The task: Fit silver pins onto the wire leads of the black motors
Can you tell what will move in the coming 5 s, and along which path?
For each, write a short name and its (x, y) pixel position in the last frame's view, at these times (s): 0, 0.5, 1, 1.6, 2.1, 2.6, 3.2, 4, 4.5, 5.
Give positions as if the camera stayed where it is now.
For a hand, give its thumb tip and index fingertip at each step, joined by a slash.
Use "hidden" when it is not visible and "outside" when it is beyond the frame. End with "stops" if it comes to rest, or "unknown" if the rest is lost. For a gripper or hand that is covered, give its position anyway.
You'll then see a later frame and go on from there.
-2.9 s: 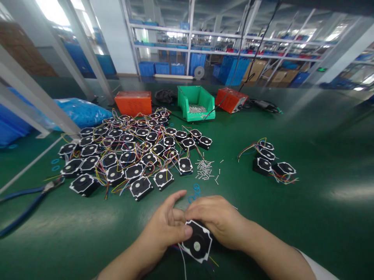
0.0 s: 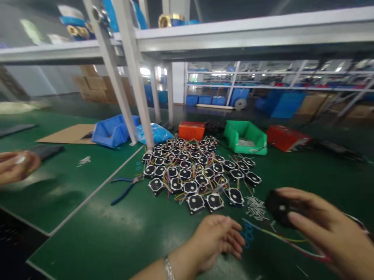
black motor with wire leads: hidden (242, 235) (227, 223) (236, 235) (228, 223) (230, 225) (229, 223) (241, 224) (239, 223) (238, 224)
small blue ring: hidden hidden (241, 239) (237, 231) (225, 223) (221, 223) (217, 222) hidden hidden hidden
left hand: (235, 220)/(244, 230) (239, 233)/(242, 229) (229, 218)/(223, 216) (234, 224)/(231, 228) (228, 215)/(223, 222) (229, 217)/(223, 223) (211, 202)/(215, 213) (239, 240)/(227, 213) (242, 241)/(226, 215) (240, 240)/(223, 215)

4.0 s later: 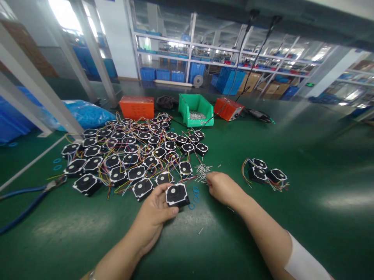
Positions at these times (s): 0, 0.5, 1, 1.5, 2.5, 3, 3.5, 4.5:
black motor with wire leads: (177, 195) (176, 195) (176, 196) (176, 199) (182, 206) (175, 196) (177, 199) (184, 215)
left hand: (181, 208)/(173, 185) (183, 208)/(172, 188) (181, 208)/(169, 189) (183, 213)/(174, 190) (188, 223)/(180, 196) (181, 209)/(172, 186) (173, 193)/(175, 182) (184, 208)/(184, 199)
right hand: (214, 185)/(209, 187) (191, 197)/(195, 196) (191, 197)/(192, 200) (197, 188)/(192, 191) (198, 190)/(190, 192) (205, 178)/(198, 171) (202, 180)/(201, 177) (193, 186)/(195, 190)

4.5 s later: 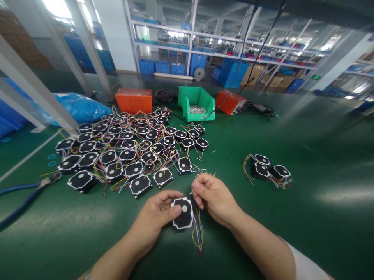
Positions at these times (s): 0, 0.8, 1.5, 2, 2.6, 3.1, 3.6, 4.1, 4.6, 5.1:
black motor with wire leads: (182, 213) (180, 211) (176, 208) (181, 223) (183, 226) (182, 229) (181, 224) (223, 142) (220, 140) (220, 140)
left hand: (183, 206)/(183, 196) (181, 204)/(173, 192) (177, 198)/(168, 198) (184, 212)/(176, 203) (188, 215)/(175, 206) (187, 214)/(174, 206) (182, 208)/(171, 204) (143, 202)/(155, 210) unknown
right hand: (192, 184)/(195, 188) (193, 187)/(188, 188) (192, 191)/(184, 192) (191, 196)/(189, 201) (190, 203)/(184, 209) (187, 205)/(178, 206) (188, 235)/(170, 206) (220, 145)/(224, 139) (255, 165)/(251, 155) (265, 173)/(258, 166)

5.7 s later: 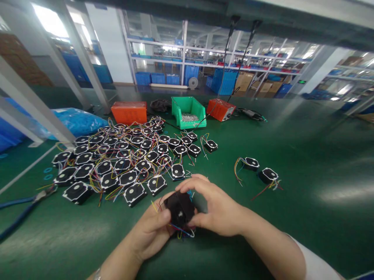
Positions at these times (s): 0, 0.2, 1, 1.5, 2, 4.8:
black motor with wire leads: (179, 208) (164, 191) (170, 199) (168, 199) (165, 196) hidden
small blue ring: hidden (188, 194) (178, 199) (176, 201) hidden hidden
left hand: (174, 206)/(186, 195) (172, 191)/(170, 189) (175, 190)/(173, 195) (176, 190)/(174, 193) (178, 192)/(173, 195) unknown
right hand: (188, 225)/(181, 192) (188, 190)/(185, 186) (182, 196)/(182, 198) (188, 185)/(183, 186) (234, 214)/(215, 201) unknown

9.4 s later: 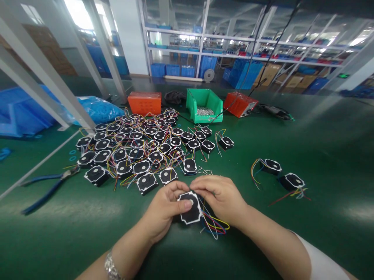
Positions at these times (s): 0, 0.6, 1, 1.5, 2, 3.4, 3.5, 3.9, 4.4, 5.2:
black motor with wire leads: (189, 208) (172, 189) (184, 214) (183, 212) (198, 193) (233, 153) (236, 150) stops
black motor with wire leads: (272, 166) (272, 166) (272, 166) (272, 166) (272, 166) (272, 166) (272, 166) (272, 166) (269, 164) (184, 201)
left hand: (194, 202)/(187, 190) (175, 178)/(176, 174) (192, 206)/(188, 181) (191, 202)/(188, 181) (186, 188)/(184, 177) (187, 182)/(184, 176) (185, 180)/(184, 178) (185, 181)/(184, 181) (184, 181)/(185, 183) (183, 193)/(194, 191)
right hand: (195, 187)/(189, 191) (202, 229)/(200, 233) (199, 184)/(195, 181) (197, 193)/(185, 197) (198, 203)/(190, 183) (206, 158)/(205, 153) (200, 162)/(198, 155) (202, 194)/(195, 184) (269, 165)/(264, 158) (189, 214)/(187, 180)

